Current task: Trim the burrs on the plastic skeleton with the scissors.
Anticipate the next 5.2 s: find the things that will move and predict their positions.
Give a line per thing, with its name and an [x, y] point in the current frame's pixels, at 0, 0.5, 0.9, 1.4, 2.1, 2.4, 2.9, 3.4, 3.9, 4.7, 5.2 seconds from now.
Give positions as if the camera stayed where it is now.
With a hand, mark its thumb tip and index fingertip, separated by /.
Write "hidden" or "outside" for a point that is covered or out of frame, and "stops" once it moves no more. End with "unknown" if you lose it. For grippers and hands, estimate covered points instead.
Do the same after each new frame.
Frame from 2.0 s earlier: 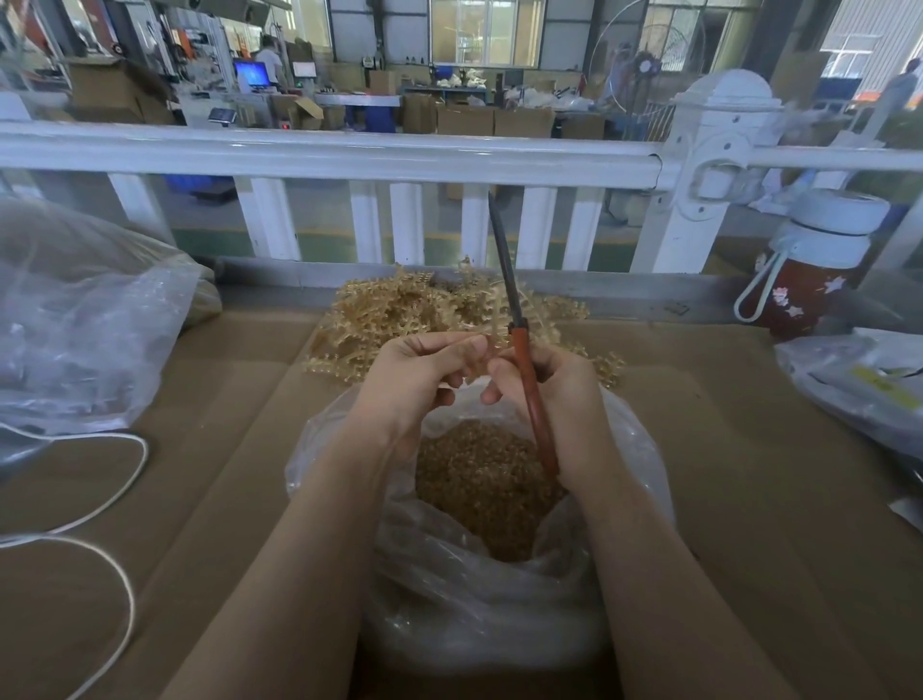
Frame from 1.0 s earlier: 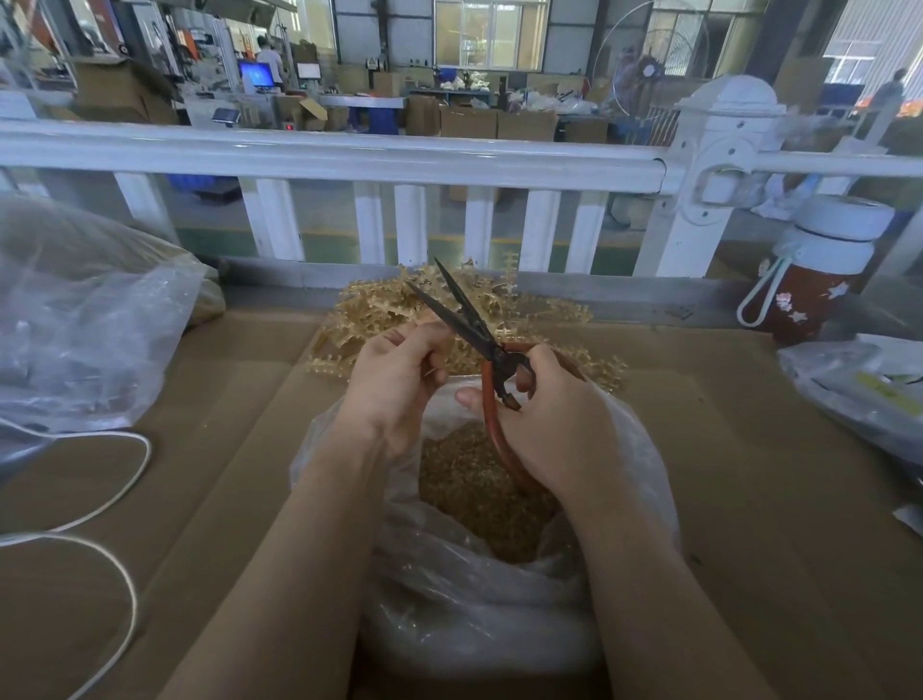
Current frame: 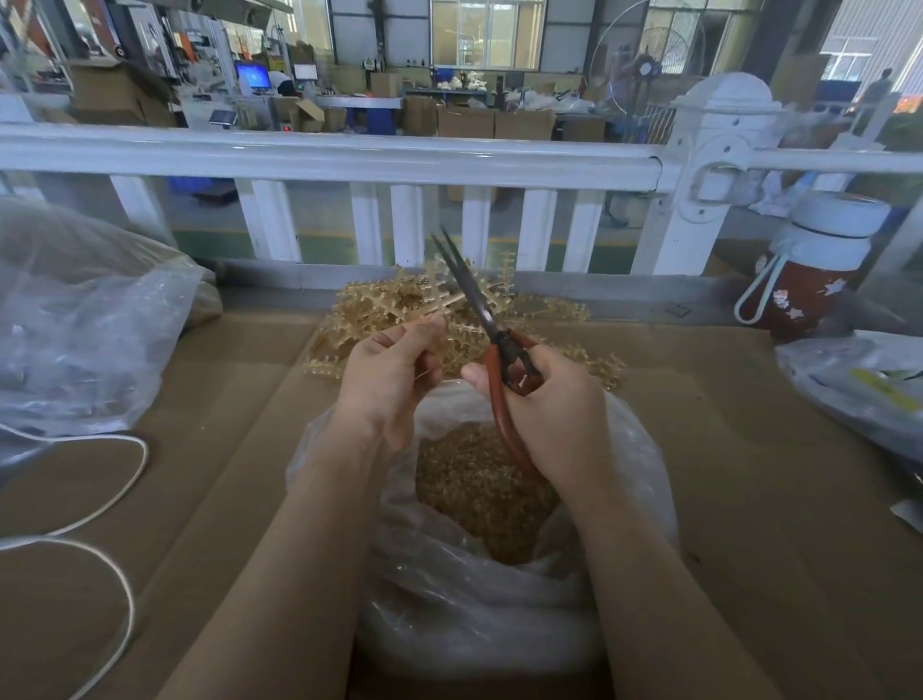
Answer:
red-handled scissors: [499, 341] [513, 334] [515, 335] [492, 350] [490, 365] [490, 362] [491, 363] [494, 361] [497, 360] [491, 364] [489, 365]
golden plastic skeleton sprig: [454, 305] [492, 333] [481, 333] [462, 328] [447, 324] [447, 322] [447, 319] [448, 317] [448, 316] [452, 325] [451, 324]
left hand: [445, 324]/[448, 334] [485, 354]/[491, 365] [484, 335]/[466, 328] [444, 333]/[445, 335] [442, 339]/[447, 342] [440, 337]/[445, 337] [442, 337]/[443, 335] [443, 331]/[445, 339] [436, 324]/[436, 330] [429, 330]/[436, 331] [427, 332]/[434, 332]
right hand: [465, 369]/[494, 378] [482, 363]/[482, 373] [481, 370]/[487, 379] [453, 387]/[494, 372] [446, 402]/[500, 384] [449, 403]/[502, 379] [451, 400]/[501, 379] [456, 394]/[500, 378] [461, 392]/[505, 380] [453, 398]/[497, 378] [453, 397]/[494, 372]

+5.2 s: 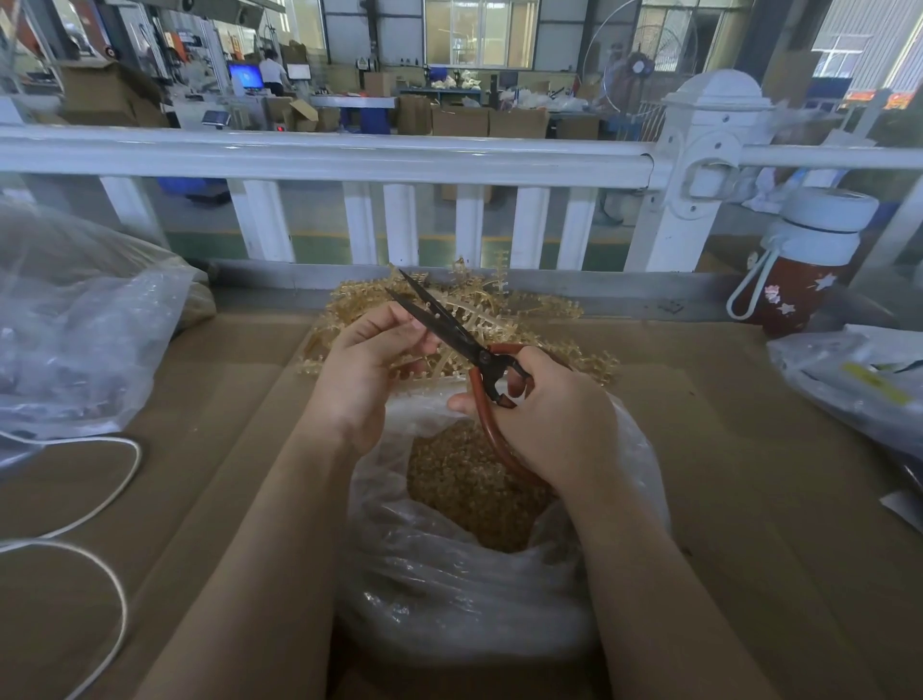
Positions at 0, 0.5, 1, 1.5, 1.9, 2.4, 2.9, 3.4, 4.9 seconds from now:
red-handled scissors: [486, 361] [487, 362] [485, 361] [486, 362] [484, 363] [485, 364] [494, 346] [533, 321] [487, 353]
golden plastic skeleton sprig: [447, 320] [448, 320] [451, 320] [451, 322] [451, 321] [454, 322] [464, 332] [475, 331] [435, 288]
left hand: [423, 328]/[431, 328] [426, 331]/[439, 322] [428, 333]/[442, 323] [426, 332]/[440, 326] [425, 331]/[439, 325] [426, 331]/[440, 324] [451, 326]/[451, 333] [472, 343]/[471, 348] [436, 333]/[429, 315]
right hand: [450, 394]/[491, 368] [448, 397]/[489, 365] [445, 398]/[490, 376] [446, 402]/[489, 376] [446, 397]/[490, 377] [445, 392]/[487, 376] [479, 366]/[494, 382] [494, 340]/[505, 350] [441, 396]/[496, 376]

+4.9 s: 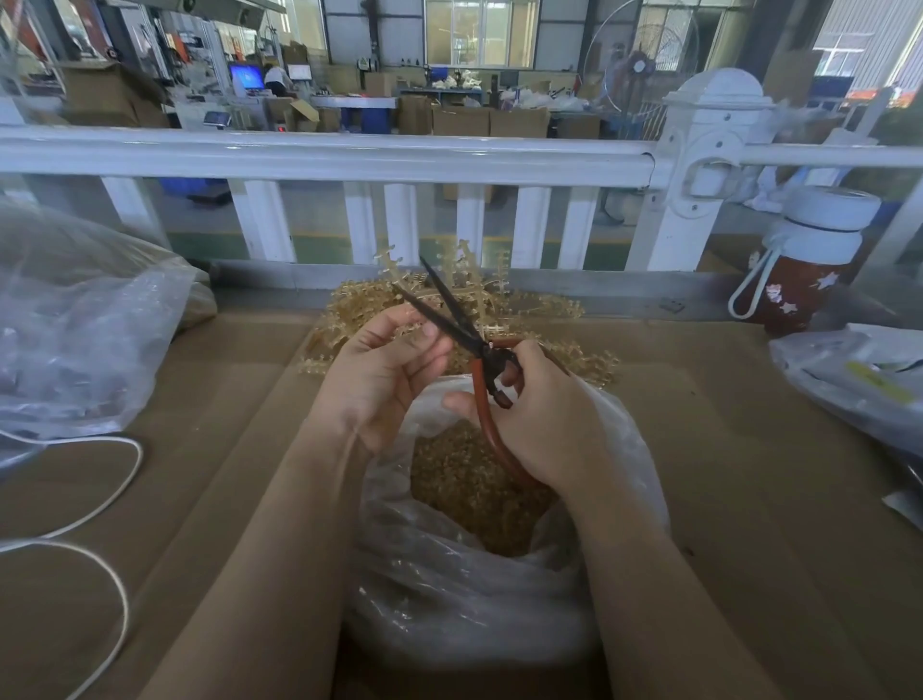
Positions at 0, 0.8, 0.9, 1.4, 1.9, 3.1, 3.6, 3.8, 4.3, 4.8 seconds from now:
golden plastic skeleton sprig: [436, 289] [428, 293] [429, 294] [428, 292] [450, 302] [471, 319] [470, 319] [466, 311] [455, 304] [455, 304]
left hand: [437, 333]/[429, 315] [432, 332]/[428, 318] [431, 330]/[429, 317] [429, 328]/[427, 316] [441, 345]/[442, 339] [477, 371]/[478, 367] [471, 355]/[471, 358] [454, 340]/[457, 349] [437, 337]/[430, 345] [438, 333]/[436, 330]
right hand: [442, 397]/[496, 376] [445, 399]/[500, 376] [447, 397]/[501, 376] [445, 395]/[496, 379] [447, 398]/[499, 373] [463, 362]/[474, 375] [476, 376]/[484, 387] [456, 371]/[487, 369] [445, 398]/[504, 378] [449, 391]/[500, 375]

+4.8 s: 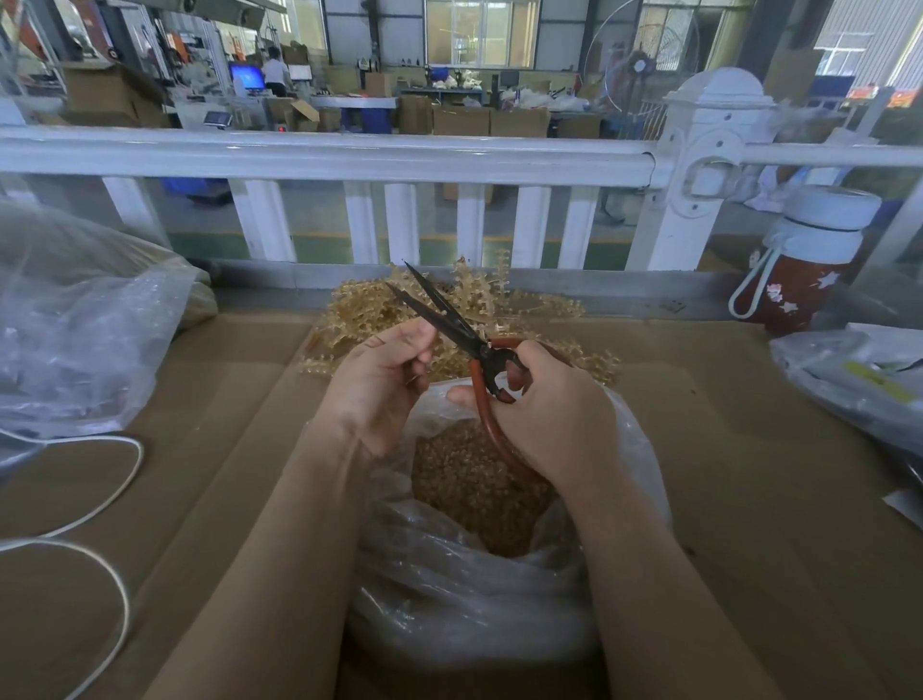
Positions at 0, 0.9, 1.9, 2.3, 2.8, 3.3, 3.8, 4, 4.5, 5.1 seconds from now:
golden plastic skeleton sprig: [454, 303] [465, 320] [462, 302] [456, 309] [456, 309] [455, 308] [457, 307] [457, 307] [455, 304] [451, 314]
left hand: [437, 332]/[435, 330] [462, 355]/[459, 354] [440, 333]/[442, 333] [432, 335]/[422, 318] [435, 337]/[428, 322] [433, 335]/[429, 325] [434, 334]/[431, 323] [436, 331]/[430, 323] [418, 309]/[427, 312] [435, 339]/[441, 343]
right hand: [448, 390]/[499, 374] [459, 366]/[479, 381] [449, 383]/[486, 362] [442, 393]/[498, 375] [450, 389]/[498, 375] [450, 386]/[500, 380] [452, 382]/[499, 376] [454, 382]/[503, 383] [454, 385]/[506, 384] [450, 391]/[499, 373]

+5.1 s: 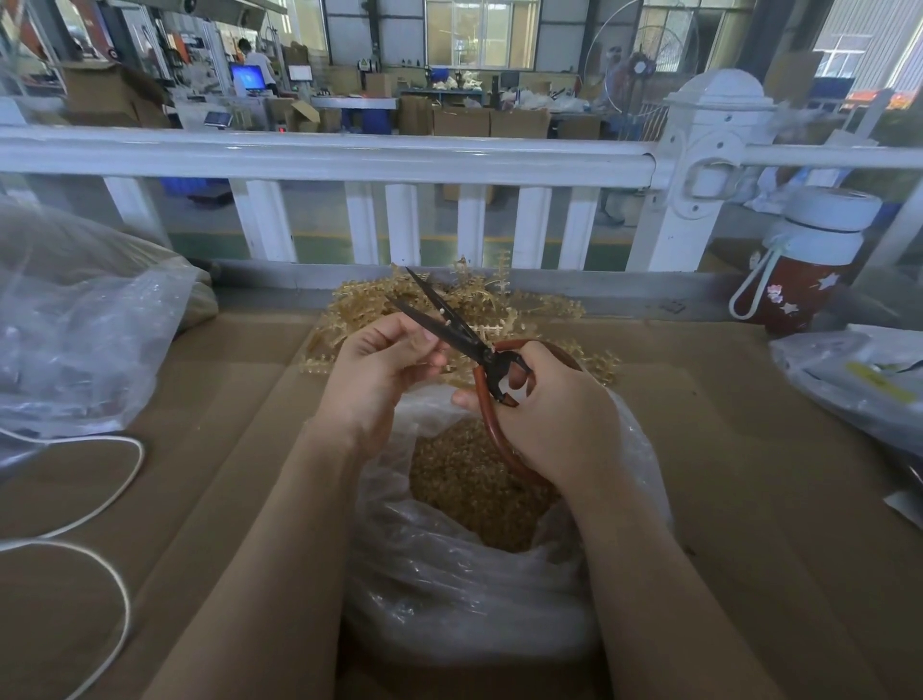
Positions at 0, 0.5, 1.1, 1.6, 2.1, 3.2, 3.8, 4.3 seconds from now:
red-handled scissors: [490, 359] [492, 361] [492, 361] [493, 348] [529, 326] [514, 336] [486, 359] [484, 360]
golden plastic skeleton sprig: [453, 315] [454, 320] [453, 322] [460, 328] [480, 346] [442, 312] [423, 302] [421, 302]
left hand: [437, 340]/[443, 343] [437, 331]/[447, 329] [435, 332]/[452, 329] [425, 322]/[436, 330] [425, 331]/[428, 331] [441, 335]/[451, 318] [430, 327]/[433, 312] [429, 326]/[435, 312]
right hand: [451, 391]/[501, 373] [456, 390]/[506, 382] [454, 390]/[502, 377] [455, 380]/[493, 385] [492, 360]/[497, 362] [467, 366]/[502, 364] [445, 396]/[494, 374] [449, 394]/[499, 378]

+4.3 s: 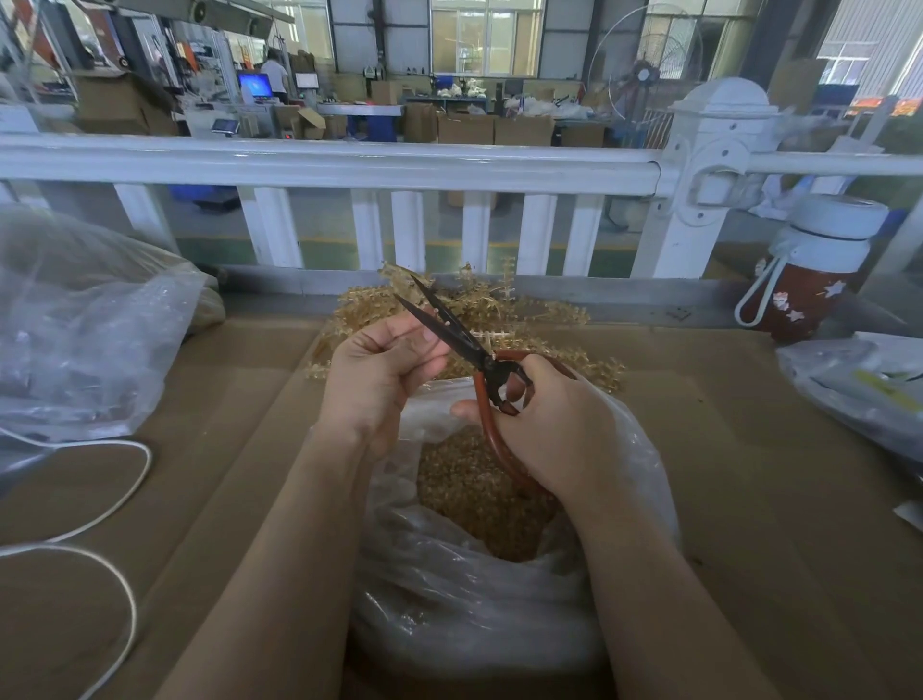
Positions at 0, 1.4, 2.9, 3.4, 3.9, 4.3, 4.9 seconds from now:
red-handled scissors: [490, 367] [493, 368] [539, 329] [531, 336] [548, 328] [516, 336] [490, 366]
golden plastic skeleton sprig: [428, 309] [434, 312] [483, 351] [469, 354] [476, 360] [455, 349] [434, 342]
left hand: [436, 333]/[442, 320] [445, 341]/[448, 327] [488, 364]/[477, 367] [475, 356]/[445, 353] [483, 350]/[494, 352] [468, 335]/[472, 355] [432, 338]/[447, 333]
right hand: [456, 400]/[505, 385] [455, 397]/[502, 390] [506, 363]/[504, 363] [495, 368]/[492, 371] [506, 361]/[505, 361] [478, 367]/[500, 368] [450, 405]/[493, 375]

